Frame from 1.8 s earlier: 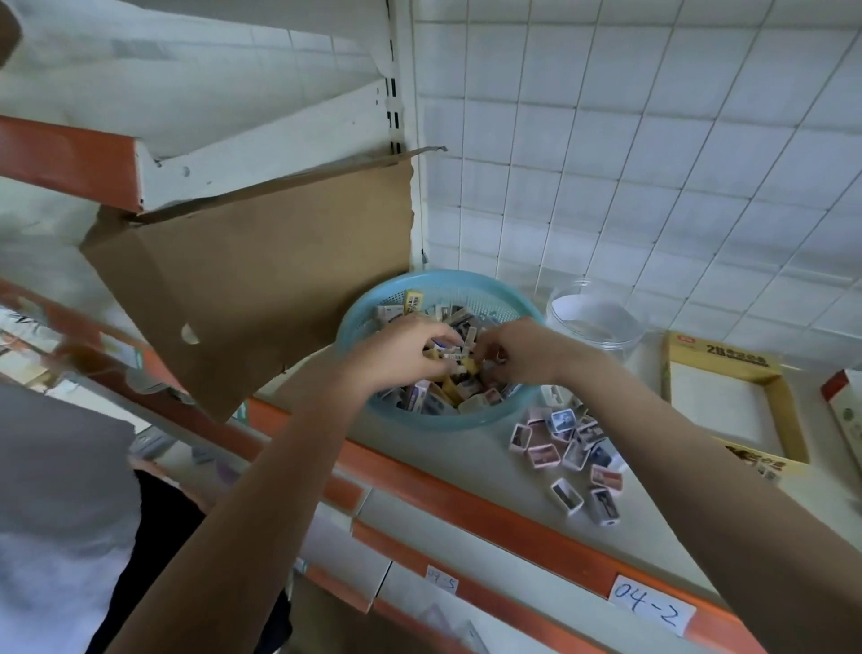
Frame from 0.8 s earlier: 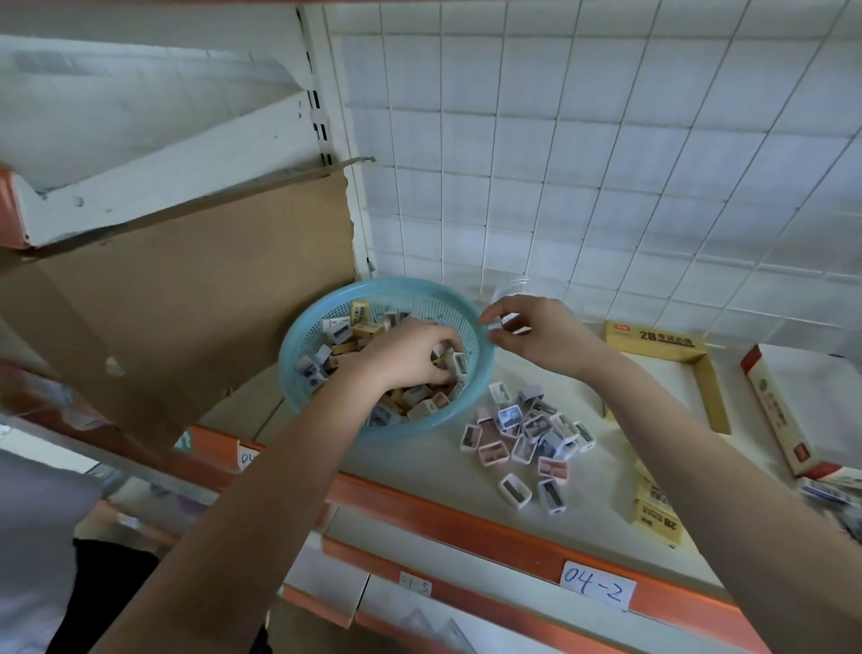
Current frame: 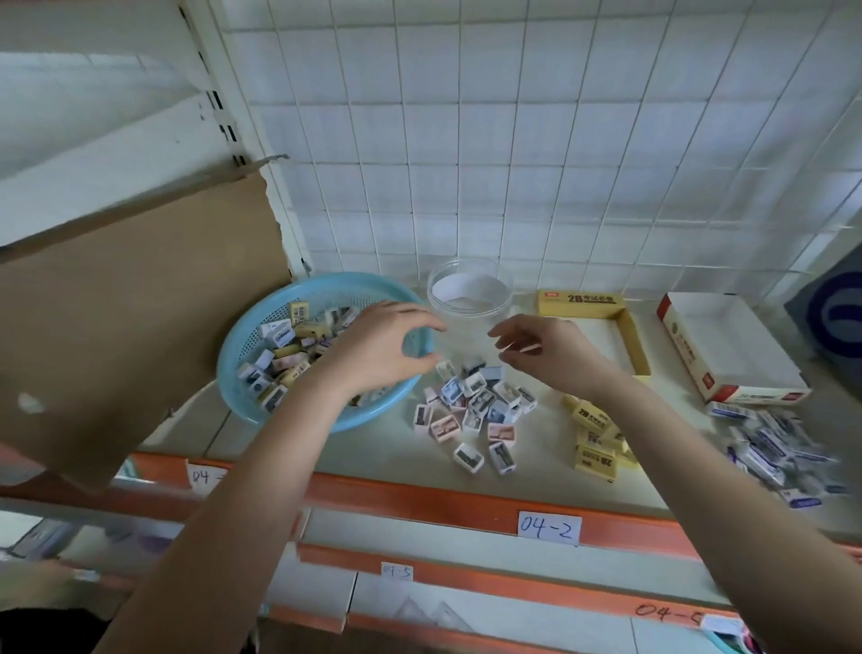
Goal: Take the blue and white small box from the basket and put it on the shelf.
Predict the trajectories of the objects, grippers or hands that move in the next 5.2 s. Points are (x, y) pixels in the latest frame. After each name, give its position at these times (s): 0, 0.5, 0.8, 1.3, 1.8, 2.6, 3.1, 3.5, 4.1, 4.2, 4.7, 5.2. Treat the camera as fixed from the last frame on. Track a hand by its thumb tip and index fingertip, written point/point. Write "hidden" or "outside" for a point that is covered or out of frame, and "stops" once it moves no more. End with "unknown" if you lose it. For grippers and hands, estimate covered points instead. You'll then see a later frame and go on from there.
small blue and white box: hidden hidden hidden (308, 373) (400, 319) (754, 421) (757, 411) hidden hidden hidden hidden hidden
small blue and white box: hidden hidden hidden (347, 361) (479, 306) (850, 451) (812, 415) hidden hidden hidden hidden hidden
small blue and white box: hidden hidden hidden hidden hidden hidden hidden hidden hidden hidden (348, 310) (330, 286)
left hand: (438, 356)/(445, 323) (325, 372)/(333, 354) (326, 394)/(331, 374) (320, 370)/(316, 366) (408, 327)/(416, 311) (746, 424)/(768, 416) (747, 412)/(766, 408) (508, 354)/(516, 343) (312, 369)/(320, 353) (314, 359)/(322, 344) (351, 323)/(356, 294) (330, 284)/(336, 272)
right hand: (501, 354)/(489, 336) (389, 354)/(369, 347) (357, 382)/(336, 375) (348, 355)/(338, 354) (469, 316)/(462, 306) (854, 455)/(844, 435) (822, 430)/(807, 401) (574, 347)/(558, 334) (397, 333)/(379, 318) (399, 326)/(379, 312) (391, 305)/(371, 297) (390, 312)/(371, 293)

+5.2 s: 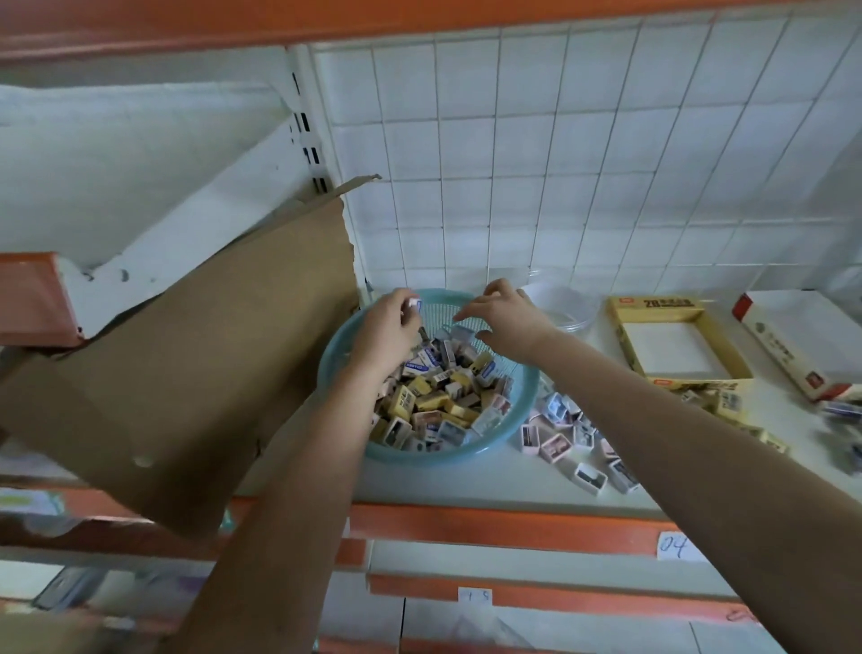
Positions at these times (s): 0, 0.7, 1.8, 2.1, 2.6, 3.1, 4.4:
small blue and white box: (411, 306) (399, 305) (632, 323) (814, 371) outside hidden hidden
small blue and white box: hidden (448, 354) (690, 333) outside outside hidden hidden
left hand: (413, 305)/(415, 291) (408, 314)/(408, 289) (637, 342)/(648, 317) (815, 387)/(828, 369) outside (698, 344)/(716, 322) (392, 354)/(399, 325)
right hand: (475, 329)/(450, 310) (459, 346)/(424, 347) (714, 337)/(691, 313) outside outside (768, 343)/(746, 314) (431, 367)/(411, 354)

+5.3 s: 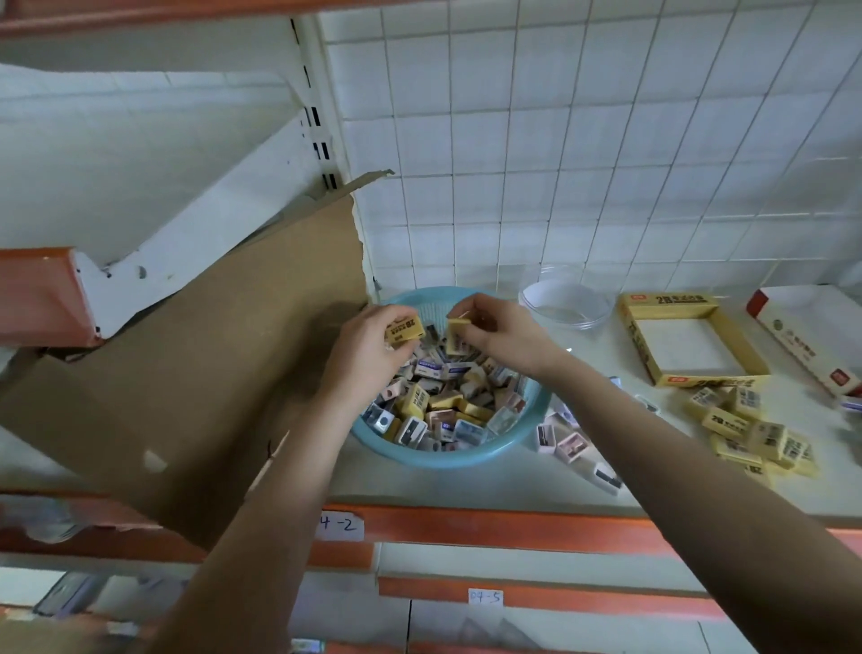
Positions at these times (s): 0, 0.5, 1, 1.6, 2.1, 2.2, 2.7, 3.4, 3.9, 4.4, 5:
yellow eraser: (405, 332) (624, 315) (730, 411) hidden hidden hidden hidden hidden hidden hidden hidden
yellow eraser: (458, 337) (682, 328) (798, 415) hidden hidden hidden hidden hidden hidden hidden hidden
yellow eraser: hidden hidden hidden hidden hidden hidden hidden (420, 394) (420, 398) (418, 379) (649, 374)
yellow eraser: hidden hidden hidden hidden hidden hidden hidden hidden hidden (474, 358) (708, 356)
left hand: (416, 339)/(416, 307) (635, 333)/(649, 303) (713, 416)/(740, 401) (751, 429)/(747, 387) (719, 434)/(721, 401) (718, 433)/(726, 393) (539, 357)/(551, 307) (435, 403)/(443, 371) (418, 413)/(440, 374) (418, 386)/(433, 357) (645, 374)/(653, 363)
right hand: (458, 326)/(453, 320) (689, 338)/(681, 306) (811, 411)/(811, 383) (759, 452)/(770, 403) (766, 448)/(773, 406) (786, 448)/(775, 404) (615, 350)/(597, 333) (488, 391)/(449, 377) (492, 380)/(454, 367) (473, 359)/(468, 343) (704, 352)/(700, 326)

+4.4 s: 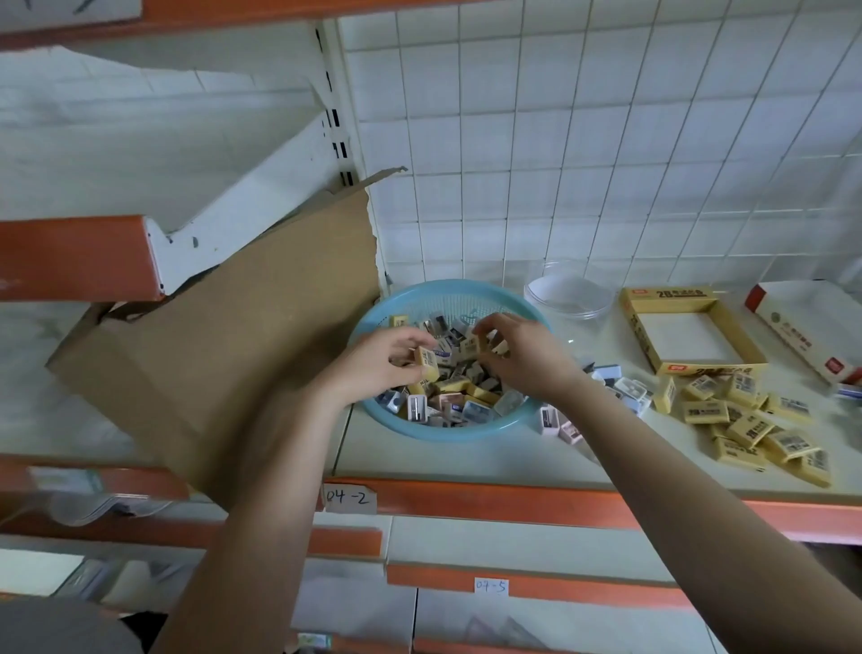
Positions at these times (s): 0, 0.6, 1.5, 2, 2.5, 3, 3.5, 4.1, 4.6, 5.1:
yellow eraser: (427, 363) (644, 354) hidden hidden hidden hidden hidden hidden hidden hidden
yellow eraser: (480, 345) (700, 338) hidden hidden hidden hidden hidden hidden hidden hidden
small blue and white box: hidden hidden hidden hidden hidden hidden (455, 332) (731, 341) outside hidden
small blue and white box: hidden hidden hidden hidden hidden hidden (490, 324) (785, 393) outside outside
left hand: (427, 369)/(441, 343) (640, 354)/(647, 343) (672, 364)/(685, 324) (447, 357)/(454, 328) (456, 359)/(462, 331) (467, 351)/(478, 343) (459, 343)/(467, 318) (729, 351)/(747, 340) outside outside
right hand: (478, 345)/(474, 331) (696, 335)/(692, 310) (762, 353)/(743, 332) (536, 339)/(519, 329) (507, 348)/(471, 336) (492, 353)/(478, 343) (492, 325)/(490, 324) (807, 392)/(801, 371) outside outside

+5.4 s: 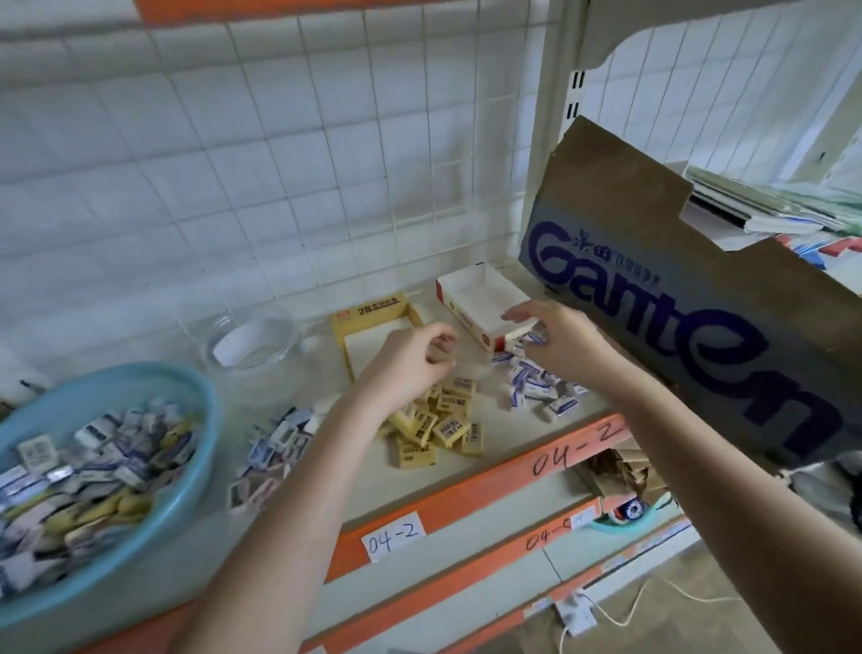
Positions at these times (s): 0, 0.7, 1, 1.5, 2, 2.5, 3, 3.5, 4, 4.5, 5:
small blue and white box: hidden hidden hidden (91, 460) (111, 426) (399, 388) (526, 360) hidden hidden hidden hidden
small blue and white box: hidden hidden hidden (124, 454) (174, 376) (494, 358) (555, 341) hidden hidden hidden hidden
left hand: (449, 360)/(459, 335) (25, 470)/(45, 433) (54, 487)/(71, 451) (78, 465)/(89, 438) (116, 425)/(117, 411) (397, 386)/(392, 381) (527, 361)/(524, 345) (538, 370)/(533, 344) (483, 378)/(484, 344) (166, 427)/(167, 389) (60, 483)/(71, 443)
right hand: (528, 342)/(497, 314) (150, 423)/(110, 421) (144, 447)/(109, 441) (123, 457)/(127, 445) (170, 388)/(159, 364) (502, 373)/(493, 344) (568, 348)/(555, 327) (556, 346)/(545, 331) (539, 346)/(515, 307) (252, 387)/(223, 365) (137, 427)/(90, 421)

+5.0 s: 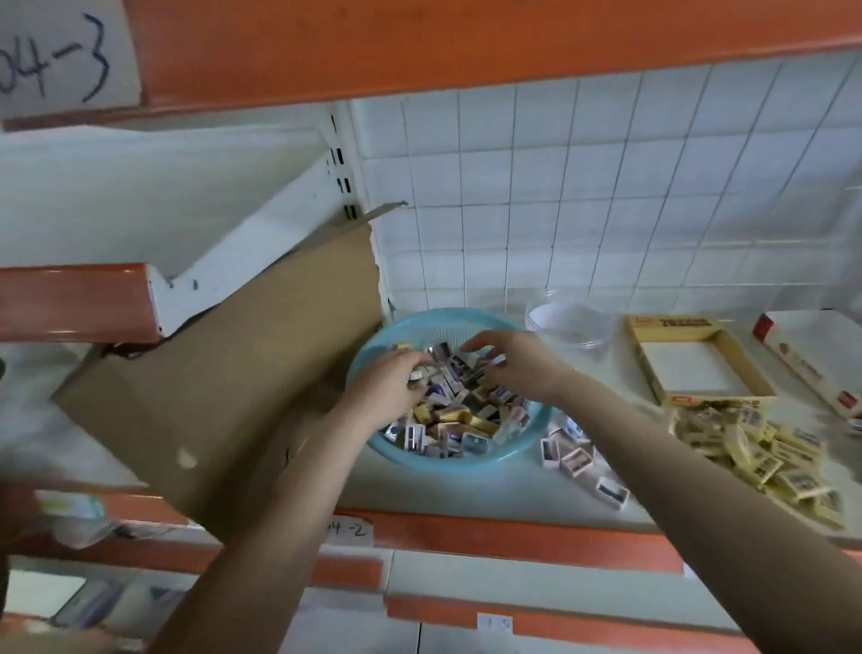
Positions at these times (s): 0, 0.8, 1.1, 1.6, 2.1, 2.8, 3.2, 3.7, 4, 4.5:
small blue and white box: hidden hidden hidden (428, 377) (465, 336) outside hidden hidden hidden hidden
small blue and white box: hidden hidden (452, 381) (460, 370) (539, 329) outside hidden hidden hidden hidden
left hand: (426, 383)/(434, 356) (445, 385)/(440, 361) (444, 387)/(443, 372) (434, 381)/(441, 372) (467, 339)/(467, 331) outside outside outside outside outside
right hand: (494, 362)/(460, 345) (459, 387)/(449, 363) (462, 377)/(451, 362) (464, 364)/(450, 350) (549, 322)/(527, 309) outside outside outside outside outside

